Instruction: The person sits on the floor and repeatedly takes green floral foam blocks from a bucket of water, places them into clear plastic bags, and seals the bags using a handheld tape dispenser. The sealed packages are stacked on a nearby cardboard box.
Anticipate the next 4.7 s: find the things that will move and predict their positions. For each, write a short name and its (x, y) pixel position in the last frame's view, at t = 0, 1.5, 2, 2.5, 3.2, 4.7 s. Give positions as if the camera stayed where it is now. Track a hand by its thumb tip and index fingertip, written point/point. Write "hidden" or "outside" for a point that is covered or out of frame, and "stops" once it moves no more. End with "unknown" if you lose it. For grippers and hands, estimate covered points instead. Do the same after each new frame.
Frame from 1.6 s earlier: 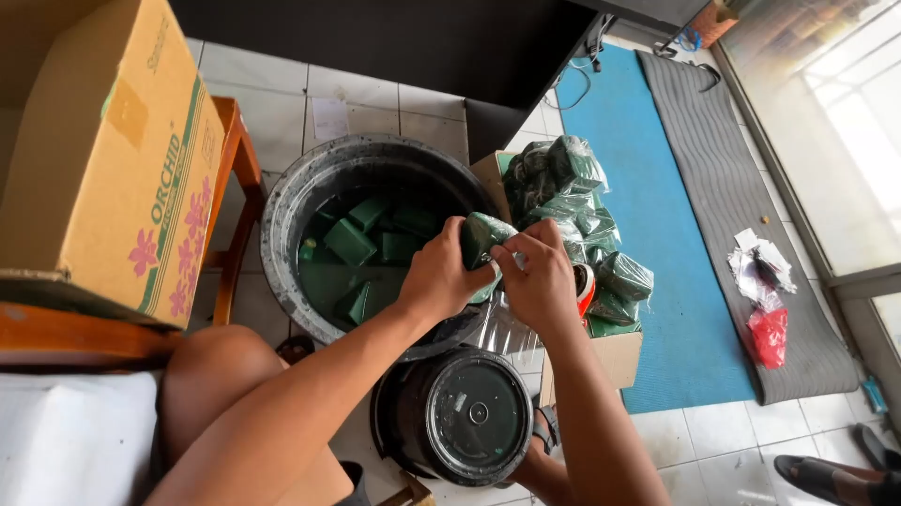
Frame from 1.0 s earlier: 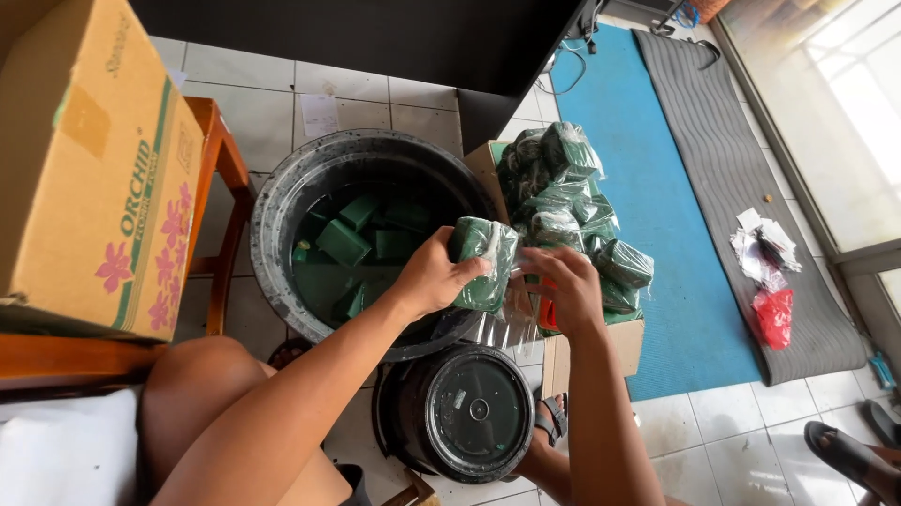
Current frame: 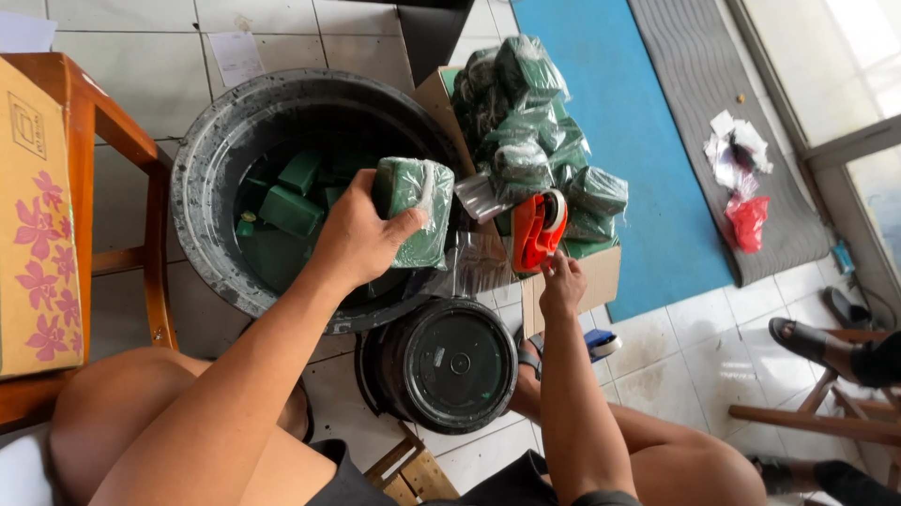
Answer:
green foam block wrapped in clear plastic: (414, 211) (415, 212) (425, 226) (435, 231) (447, 235) (439, 227)
left hand: (426, 212)/(393, 191) (428, 211)/(398, 192) (445, 230)/(408, 200) (450, 235)/(418, 212) (450, 236)/(429, 211) (463, 204)/(436, 205)
right hand: (556, 248)/(554, 260) (534, 261)/(527, 267) (428, 219)/(445, 236) (443, 226)/(463, 243) (493, 228)/(498, 225) (556, 243)/(553, 249)

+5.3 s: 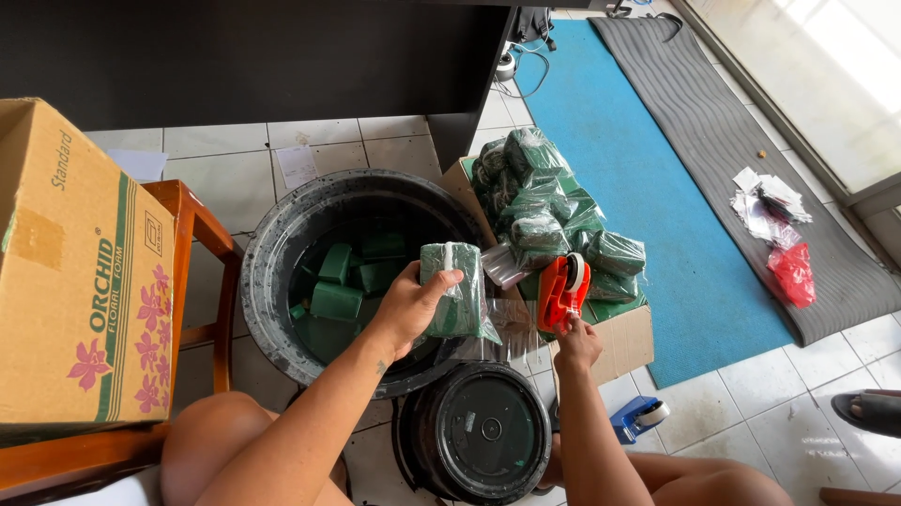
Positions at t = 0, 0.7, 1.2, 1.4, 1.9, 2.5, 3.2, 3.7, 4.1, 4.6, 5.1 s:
green foam block wrapped in clear plastic: (452, 290) (452, 287) (465, 293) (466, 291) (468, 295) (460, 296) (546, 281) (623, 211) (585, 195) (585, 205) (576, 200)
left hand: (467, 271)/(450, 273) (469, 272)/(450, 269) (479, 293)/(450, 273) (484, 295)/(454, 272) (478, 302)/(453, 278) (480, 283)/(456, 285) (514, 295)/(476, 271) (470, 368)/(447, 328) (484, 365)/(464, 321) (477, 366)/(455, 331) (471, 372)/(448, 334)
right hand: (573, 313)/(573, 319) (567, 321)/(570, 328) (483, 284)/(490, 298) (470, 286)/(479, 298) (476, 292)/(508, 300) (619, 326)/(628, 324) (540, 318)/(556, 273) (628, 228)/(639, 212) (598, 207)/(602, 192) (590, 225)/(604, 208) (578, 227)/(588, 201)

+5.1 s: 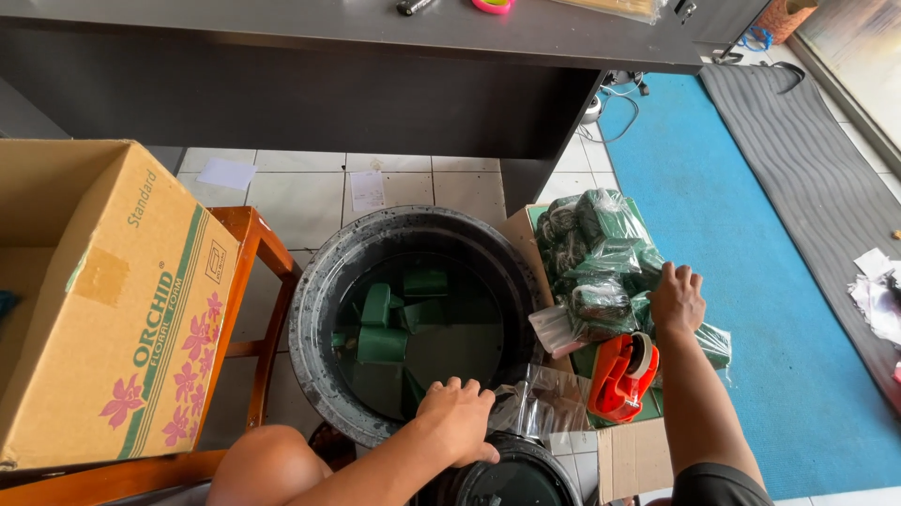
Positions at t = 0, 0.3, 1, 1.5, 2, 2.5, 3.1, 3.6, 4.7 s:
green foam block wrapped in clear plastic: (652, 267) (653, 271) (663, 283) stops
clear plastic bag: (542, 402) (542, 402) (542, 402) (538, 406) (507, 381) (485, 404) (511, 358) (524, 337) (514, 396)
left hand: (500, 459)/(483, 405) (499, 464)/(481, 412) (402, 398)/(375, 362) (515, 379)/(499, 391) (515, 371)/(518, 364) (469, 399)/(481, 363) (447, 339)/(443, 318) (448, 328)/(446, 313) (490, 367)/(485, 375)
right hand: (650, 298)/(666, 271) (650, 297)/(662, 277) outside/(620, 481) outside outside/(579, 446) (548, 431)/(547, 423) (616, 380)/(605, 369) (636, 333)/(635, 359) (548, 389)/(566, 397)

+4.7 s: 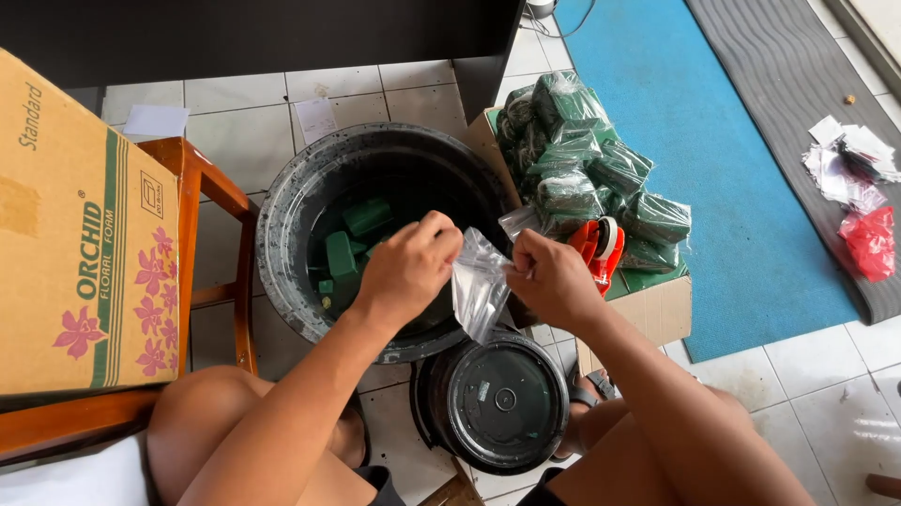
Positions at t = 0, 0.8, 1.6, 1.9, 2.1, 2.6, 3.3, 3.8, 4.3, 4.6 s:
clear plastic bag: (479, 284) (447, 239) (145, 106) (143, 105) (156, 118) (218, 150) (72, 77) (180, 48) (196, 78) (128, 34)
left hand: (448, 255)/(443, 262) (447, 309)/(476, 267) (320, 190)/(332, 176) (319, 186)/(334, 178) (325, 191)/(337, 180) (332, 199)/(346, 175) (272, 192)/(280, 151) (251, 181)/(239, 118) (266, 203)/(253, 136) (275, 200)/(266, 139)
right hand: (508, 268)/(524, 272) (534, 316)/(505, 306) (388, 297)/(368, 284) (385, 293)/(379, 282) (401, 300)/(402, 287) (435, 235)/(442, 233) (398, 288)/(407, 276) (364, 239)/(344, 214) (372, 236)/(384, 215) (380, 266)/(398, 249)

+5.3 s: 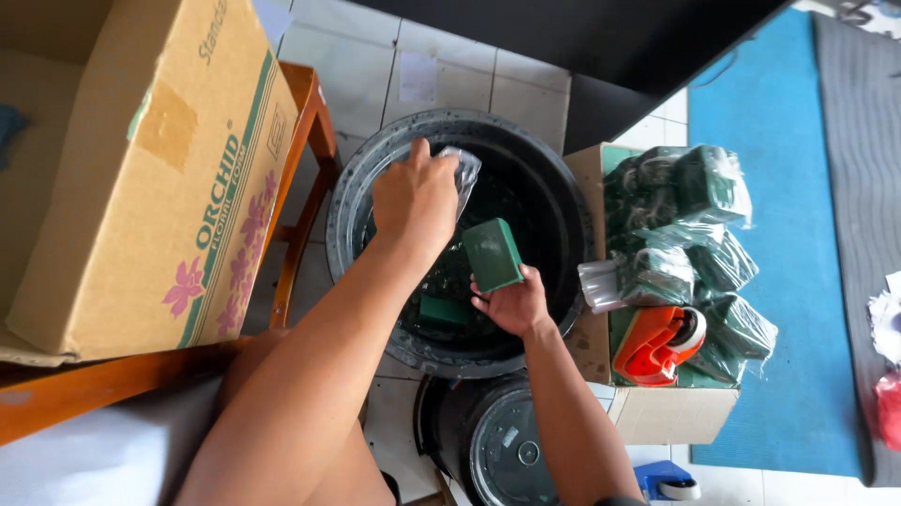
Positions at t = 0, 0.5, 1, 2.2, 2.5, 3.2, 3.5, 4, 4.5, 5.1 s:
clear plastic bag: (459, 176) (522, 215) (527, 215) (518, 257) (516, 267) (565, 265) (565, 267) (562, 258) (555, 262) (523, 221)
green floral foam block: (493, 254) (551, 265) (546, 262) (547, 266) (546, 288) (555, 291) (560, 296) (560, 304) (550, 302) (547, 290)
left hand: (443, 181)/(452, 172) (502, 253)/(527, 210) (496, 256)/(529, 213) (516, 265)/(547, 246) (516, 270)/(525, 242) (527, 272)/(525, 273) (526, 288)/(519, 285) (549, 292)/(543, 273) (534, 271)/(533, 264) (535, 283)/(528, 281)
right hand: (521, 269)/(485, 264) (593, 299)/(536, 254) (576, 293)/(541, 258) (555, 273)/(549, 257) (568, 285)/(538, 284) (528, 315)/(582, 279) (538, 321)/(605, 281) (528, 329)/(595, 281) (524, 333)/(583, 279) (541, 306)/(564, 291)

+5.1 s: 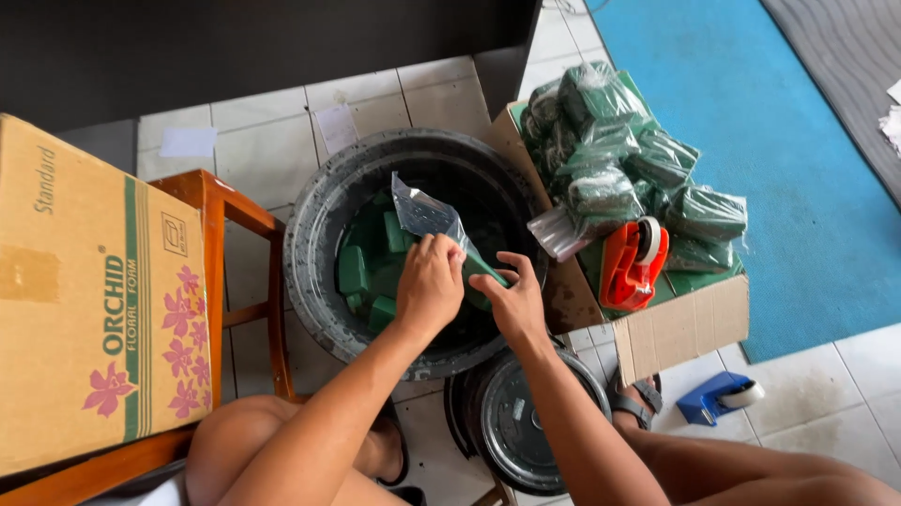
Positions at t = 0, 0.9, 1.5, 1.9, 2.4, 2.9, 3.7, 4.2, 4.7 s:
clear plastic bag: (425, 214) (471, 229) (472, 241) (477, 301) (480, 305) (524, 256) (503, 266) (504, 266) (514, 255)
green floral foam block: (476, 264) (492, 268) (483, 265) (460, 269) (463, 263) (474, 286) (490, 295) (510, 301) (499, 305)
left hand: (461, 263)/(454, 264) (481, 271)/(472, 277) (453, 255)/(463, 269) (431, 275)/(443, 273) (436, 253)/(446, 259) (475, 264)/(470, 260) (472, 267)/(479, 278) (482, 293)/(486, 311) (484, 291)/(484, 289)
right hand: (471, 281)/(499, 259) (514, 263)/(491, 275) (501, 266)/(495, 268) (489, 269)/(484, 276) (489, 263)/(487, 286) (496, 261)/(507, 263) (526, 282)/(523, 286) (542, 278)/(538, 289) (524, 276)/(520, 284)

